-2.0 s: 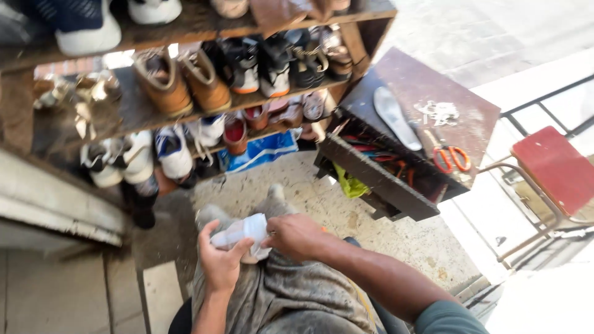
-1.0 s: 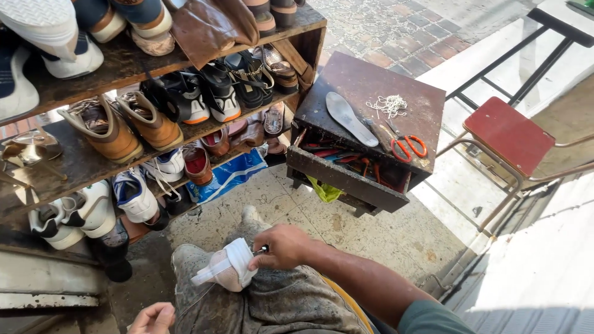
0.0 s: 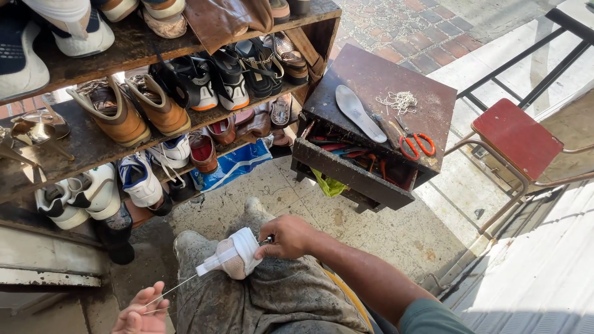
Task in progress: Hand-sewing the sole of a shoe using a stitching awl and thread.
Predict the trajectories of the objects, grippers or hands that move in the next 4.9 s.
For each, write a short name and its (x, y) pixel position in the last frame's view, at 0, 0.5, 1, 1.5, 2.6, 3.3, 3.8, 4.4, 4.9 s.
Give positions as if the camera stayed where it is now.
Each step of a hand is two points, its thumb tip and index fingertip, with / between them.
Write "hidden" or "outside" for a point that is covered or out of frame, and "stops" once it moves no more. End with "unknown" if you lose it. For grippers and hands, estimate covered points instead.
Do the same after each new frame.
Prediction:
white and pale pink sneaker: (235, 254) (235, 258) (232, 259) (230, 261) (212, 272) stops
orange-handled stitching awl: (269, 239) (268, 240) (268, 245) (267, 250) (279, 306) (282, 299) stops
white sewing thread: (173, 289) hidden hidden hidden (261, 311) (235, 264) (242, 266) (244, 270) (229, 256)
left hand: (133, 313)/(145, 309) (219, 270)/(223, 264) (234, 272)/(235, 262) (235, 272)/(229, 270) (205, 303)/(181, 294) (202, 286)/(186, 277) (225, 275)/(201, 256) (229, 278)/(204, 259) (221, 281)/(194, 262)
right hand: (256, 258)/(260, 242) (260, 250)/(259, 248) (256, 247)/(260, 251) (253, 264)/(255, 252) (276, 320)/(274, 303) (239, 262)/(244, 252) (254, 280)/(255, 265) (265, 296)/(269, 284) (234, 262)/(231, 257)

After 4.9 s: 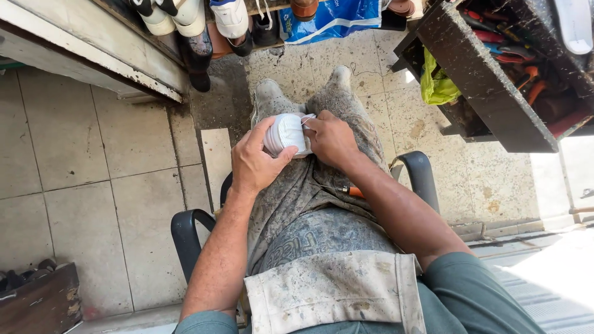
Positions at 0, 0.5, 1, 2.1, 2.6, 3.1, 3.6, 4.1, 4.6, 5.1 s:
white and pale pink sneaker: (288, 135) (289, 135) (280, 141) (273, 147) (270, 144) (274, 139) (286, 132) (287, 132) (286, 132) (283, 135)
orange-handled stitching awl: (354, 191) (354, 191) (354, 191) (354, 191) (354, 191) (354, 191) (361, 190) (325, 163) (319, 163) (302, 152)
white sewing thread: (304, 124) (320, 136) (221, 161) (200, 187) (189, 195) (216, 152) (253, 96) stops
left hand: (295, 148)/(273, 117) (294, 149)/(270, 118) (176, 139)/(166, 139) (117, 201)/(112, 203) (88, 224)/(80, 228) (280, 172)/(243, 118) (287, 157)/(263, 107) stops
right hand: (308, 132)/(306, 126) (319, 140)/(320, 145) (338, 164)/(338, 170) (273, 168)/(304, 175) (268, 162)/(287, 154) (274, 153)/(290, 136) (363, 201)/(366, 188) (326, 173)/(320, 154) (321, 171)/(314, 154) (311, 159)/(308, 155)

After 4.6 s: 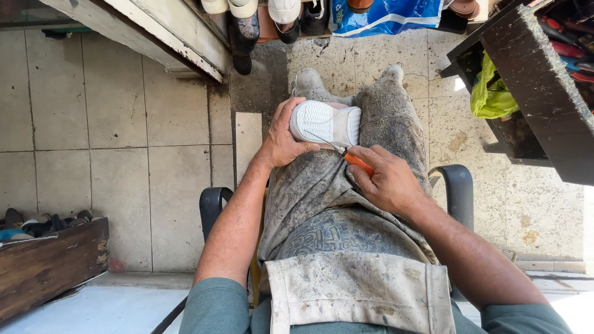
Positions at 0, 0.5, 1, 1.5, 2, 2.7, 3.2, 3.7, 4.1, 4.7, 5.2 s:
white and pale pink sneaker: (323, 124) (321, 127) (318, 128) (316, 128) (331, 132) (325, 129) (357, 112) (359, 117) (356, 115) (358, 114) (350, 119)
orange-handled stitching awl: (354, 160) (339, 146) (320, 145) (337, 146) (389, 160) (359, 151) (399, 130) (404, 129) (401, 126) (401, 127) (397, 134)
white sewing thread: (295, 83) (295, 83) hidden hidden hidden hidden hidden (306, 122) (310, 120) (287, 111) (287, 138)
left hand: (321, 150)/(303, 98) (320, 151)/(304, 99) (321, 152)/(305, 100) (318, 148)/(295, 94) (332, 148)/(310, 99) (325, 144)/(304, 103) (368, 127)/(332, 86) (279, 123)/(281, 125) (260, 110)/(268, 120) (365, 125)/(367, 125) (355, 135)/(346, 125)
right hand: (353, 168)/(349, 150) (347, 154)/(344, 150) (332, 143)/(328, 139) (344, 148)/(338, 142) (396, 165)/(379, 152) (362, 158)/(353, 147) (373, 126)/(393, 131) (377, 131)/(395, 127) (375, 132)/(393, 126) (376, 129)/(395, 130) (369, 138)/(382, 130)

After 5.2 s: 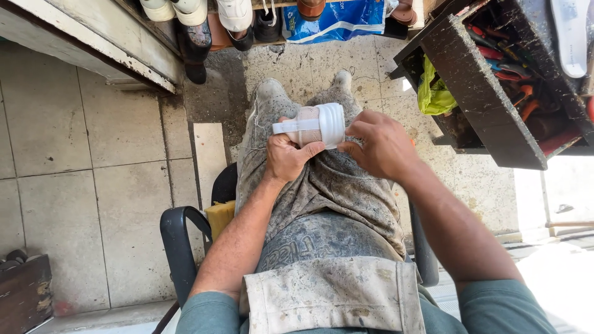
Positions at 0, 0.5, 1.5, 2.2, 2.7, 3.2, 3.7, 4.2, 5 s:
white and pale pink sneaker: (316, 126) (323, 124) (292, 128) (301, 126) (310, 130) (297, 132) (297, 132) (297, 132) (292, 132)
orange-handled stitching awl: (364, 140) (414, 130) (363, 195) stops
white sewing thread: (254, 148) (360, 131) (323, 137) (332, 129) (353, 134) (308, 160) (316, 149) (312, 140) (307, 147)
left hand: (322, 142)/(313, 132) (326, 139)/(320, 131) (295, 140)/(290, 128) (308, 141)/(301, 138) (269, 135)/(263, 133) (279, 119)/(280, 112) (277, 116)/(279, 113) (279, 119)/(279, 116) (287, 123)/(272, 115)
right hand: (336, 144)/(347, 136) (354, 138)/(398, 133) (324, 137)/(336, 128) (341, 125)/(355, 124) (377, 152)/(388, 128) (341, 132)/(347, 117) (324, 150)/(322, 140) (315, 132)/(330, 119) (340, 155)/(334, 125)

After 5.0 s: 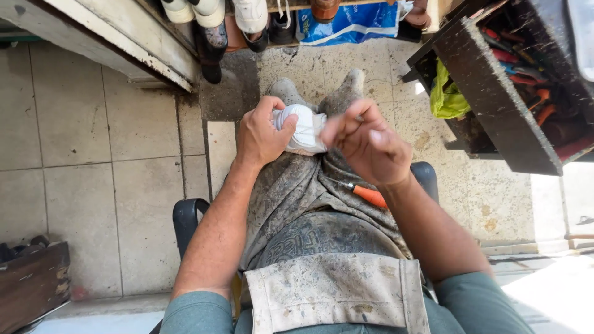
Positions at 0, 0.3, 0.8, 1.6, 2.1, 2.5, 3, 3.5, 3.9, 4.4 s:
white and pale pink sneaker: (301, 129) (301, 129) (303, 131) (286, 133) (294, 133) (297, 130) (303, 131) stops
white sewing thread: (314, 141) (314, 150) (325, 170) (236, 147) (243, 147) (248, 146) (248, 142) (341, 132) (341, 138) (334, 130)
left hand: (295, 120)/(282, 112) (289, 117)/(275, 112) (292, 120)/(277, 114) (203, 129)/(196, 131) (217, 130)/(209, 130) (232, 132)/(223, 130) (234, 133)/(225, 130) (270, 114)/(265, 101) (326, 102)/(330, 100) (355, 81)/(350, 59)
right hand: (346, 150)/(341, 119) (332, 175)/(339, 152) (340, 215)/(359, 207) (305, 135)/(310, 128) (335, 139)/(333, 134) (323, 140)/(327, 126) (324, 135)/(325, 130) (356, 132)/(372, 119) (358, 139)/(359, 132) (352, 128)/(344, 132)

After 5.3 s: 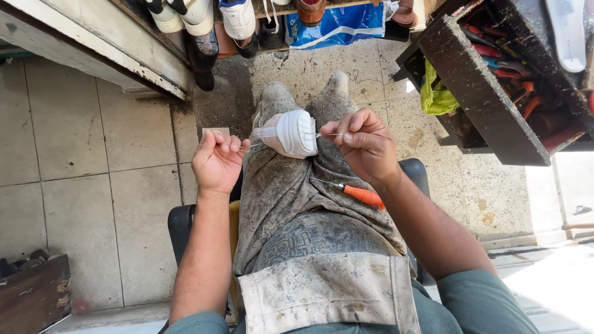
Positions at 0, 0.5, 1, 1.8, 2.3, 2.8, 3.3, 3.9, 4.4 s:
white sewing thread: (327, 135) (327, 124) (315, 93) (326, 134) (332, 141) (200, 160) (253, 119) (240, 148) (243, 148)
left hand: (209, 131)/(221, 143) (327, 128)/(324, 121) (307, 105)/(304, 96) (326, 85)/(311, 62) (251, 146)/(250, 164) (129, 151)/(142, 169) (257, 161)/(240, 122) (223, 151)/(233, 164) (216, 133)/(224, 146)
right hand: (343, 136)/(356, 130) (335, 124)/(346, 118) (329, 128)/(341, 122) (337, 135)/(335, 135) (347, 150)/(345, 151) (303, 173)/(306, 179) (310, 140)/(320, 135) (290, 152)/(313, 153) (277, 158)/(300, 164)

